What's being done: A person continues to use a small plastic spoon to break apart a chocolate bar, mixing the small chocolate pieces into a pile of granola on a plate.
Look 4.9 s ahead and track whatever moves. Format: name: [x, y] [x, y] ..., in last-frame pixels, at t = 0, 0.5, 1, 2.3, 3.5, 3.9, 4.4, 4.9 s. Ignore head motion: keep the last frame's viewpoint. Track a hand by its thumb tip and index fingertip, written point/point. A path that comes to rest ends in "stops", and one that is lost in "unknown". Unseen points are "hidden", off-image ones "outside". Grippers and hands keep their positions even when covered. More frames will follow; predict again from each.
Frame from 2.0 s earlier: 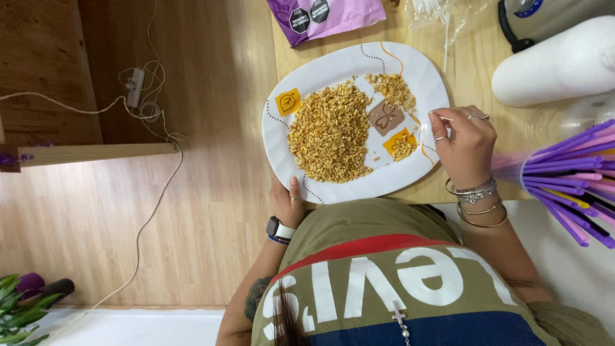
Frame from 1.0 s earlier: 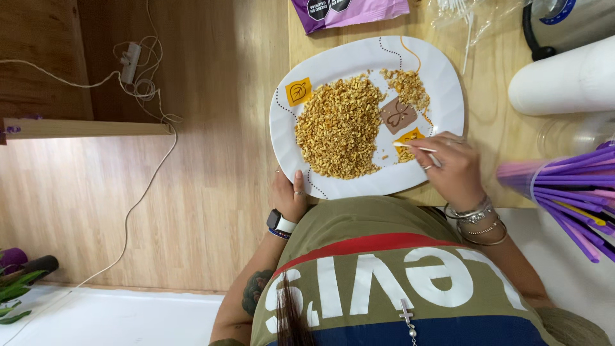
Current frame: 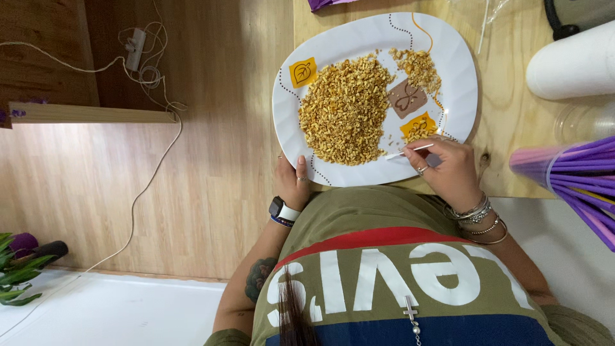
small white plastic spoon: [408, 151] [409, 148] [427, 142] [421, 121] [422, 108] [430, 100] [425, 99] [414, 109]
right hand: [405, 153]/[407, 152] [409, 147]/[408, 147] [422, 143]/[424, 141] [418, 120]/[418, 120] [411, 121]/[411, 117] [420, 109]/[423, 104] [420, 106]/[417, 106] [402, 122]/[402, 119]

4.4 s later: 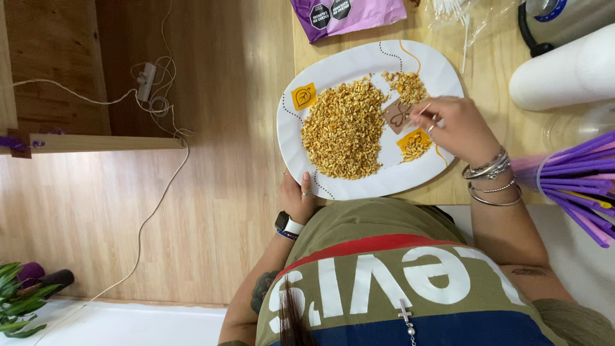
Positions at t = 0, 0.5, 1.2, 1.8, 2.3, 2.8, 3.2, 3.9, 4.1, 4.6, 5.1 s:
small white plastic spoon: [418, 115] [408, 125] [394, 149] [399, 130] [406, 117] [412, 107] [412, 110] [405, 121] [402, 128] [424, 135] [436, 142]
right hand: [414, 122]/[411, 122] [398, 137]/[398, 134] [386, 155]/[383, 154] [392, 137]/[393, 136] [401, 123]/[401, 121] [410, 114]/[408, 108] [402, 119]/[403, 117] [399, 127]/[402, 123] [397, 132]/[399, 129] [418, 138]/[420, 138] [431, 143]/[434, 144]

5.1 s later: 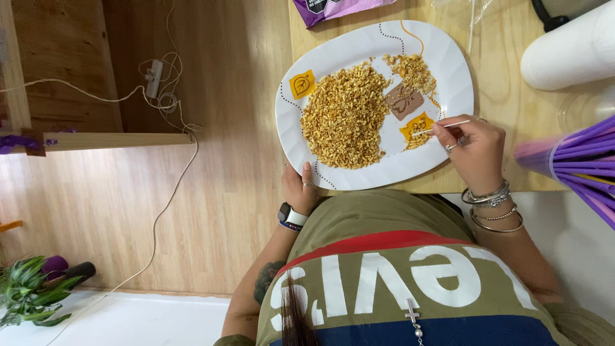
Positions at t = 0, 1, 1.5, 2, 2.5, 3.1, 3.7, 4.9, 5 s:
small white plastic spoon: [440, 128] [406, 153] [409, 137] [410, 118] [403, 135] [411, 113] [410, 121] [411, 132] [398, 143]
right hand: [435, 128]/[439, 129] [401, 153]/[401, 154] [403, 140]/[403, 139] [402, 122]/[404, 121] [398, 144]/[398, 140] [400, 121]/[402, 118] [406, 128]/[406, 123] [404, 137]/[406, 136] [393, 146]/[394, 144]

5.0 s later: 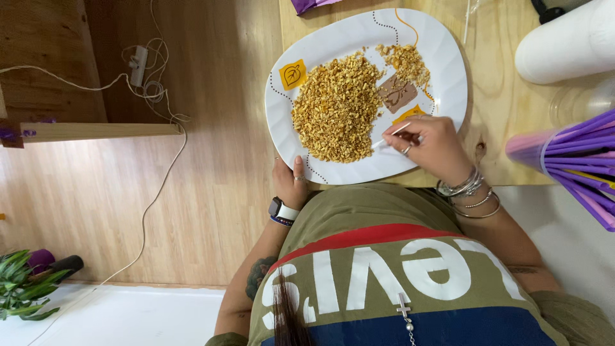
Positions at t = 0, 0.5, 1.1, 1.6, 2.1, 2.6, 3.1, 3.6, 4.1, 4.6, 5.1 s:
small white plastic spoon: [391, 136] [388, 140] [395, 124] [396, 109] [402, 105] [406, 108] [413, 108] [422, 107] [423, 113] [437, 111] [425, 126]
right hand: [386, 139]/[387, 137] [383, 147]/[382, 144] [391, 133]/[390, 129] [390, 119]/[391, 114] [393, 112]/[394, 109] [399, 117]/[399, 113] [410, 118]/[409, 114] [418, 112]/[419, 109] [419, 116]/[420, 115] [431, 114]/[433, 110] [419, 128]/[420, 133]

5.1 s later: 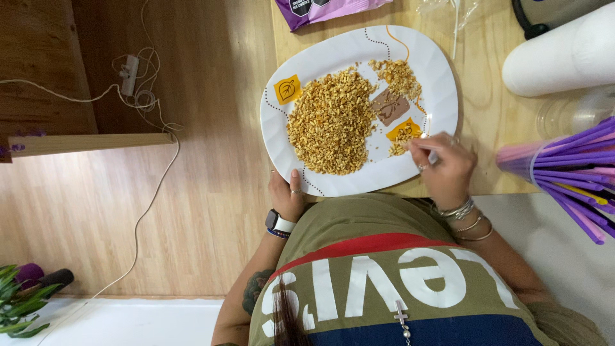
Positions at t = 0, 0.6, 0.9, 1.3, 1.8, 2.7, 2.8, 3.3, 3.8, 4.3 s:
small white plastic spoon: [418, 141] [404, 113] [402, 104] [397, 106] [421, 77] [399, 80] [406, 65] [414, 62] [407, 76] [398, 72]
left hand: [296, 172]/[289, 169] [297, 172]/[292, 174] [283, 175]/[289, 170] [280, 171]/[295, 171] [273, 175]/[287, 167] [279, 171]/[296, 180] [281, 171]/[295, 179] [279, 172]/[296, 178] [278, 171]/[295, 181] [278, 172]/[295, 183]
right hand: [413, 143]/[413, 148] [396, 120]/[397, 118] [397, 114]/[397, 107] [393, 115]/[392, 111] [416, 85]/[417, 81] [392, 91]/[393, 85] [399, 71]/[401, 71] [404, 70]/[407, 67] [402, 82]/[403, 78] [390, 77]/[391, 74]

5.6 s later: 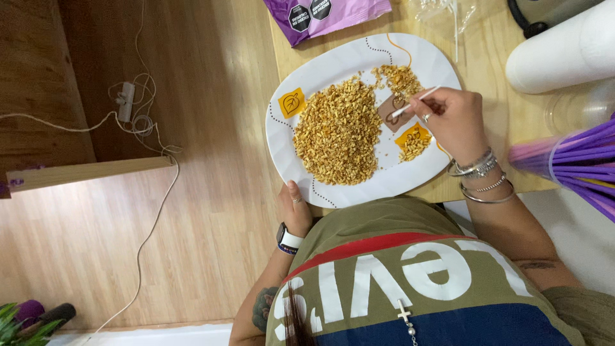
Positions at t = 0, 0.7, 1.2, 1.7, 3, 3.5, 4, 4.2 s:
small white plastic spoon: [416, 101] [457, 105] [455, 116] [451, 117] [443, 122] [438, 107] [444, 109] [452, 108]
right hand: [413, 105]/[413, 105] [452, 107]/[450, 112] [448, 119]/[447, 122] [445, 120]/[445, 123] [437, 126]/[437, 129] [432, 111]/[430, 114] [439, 116]/[438, 121] [446, 113]/[446, 116]

